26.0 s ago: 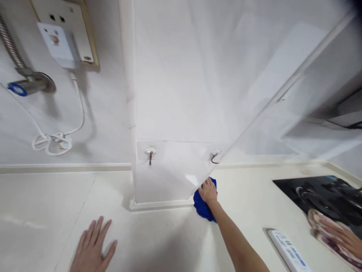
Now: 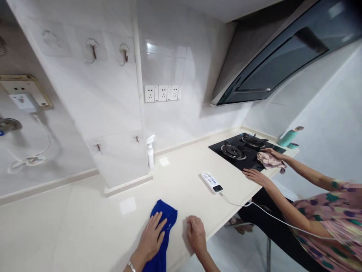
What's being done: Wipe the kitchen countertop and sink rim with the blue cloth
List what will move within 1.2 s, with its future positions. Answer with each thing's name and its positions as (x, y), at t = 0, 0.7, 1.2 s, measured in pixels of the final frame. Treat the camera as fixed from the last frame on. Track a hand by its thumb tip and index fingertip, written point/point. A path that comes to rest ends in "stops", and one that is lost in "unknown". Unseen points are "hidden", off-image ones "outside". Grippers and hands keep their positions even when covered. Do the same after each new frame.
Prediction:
blue cloth: (160, 233) (161, 241) (198, 226)
left hand: (160, 233)/(166, 220) (107, 237)/(101, 228) (109, 236)/(102, 227)
right hand: (192, 227)/(188, 225) (159, 236)/(159, 218) (198, 216)/(195, 202)

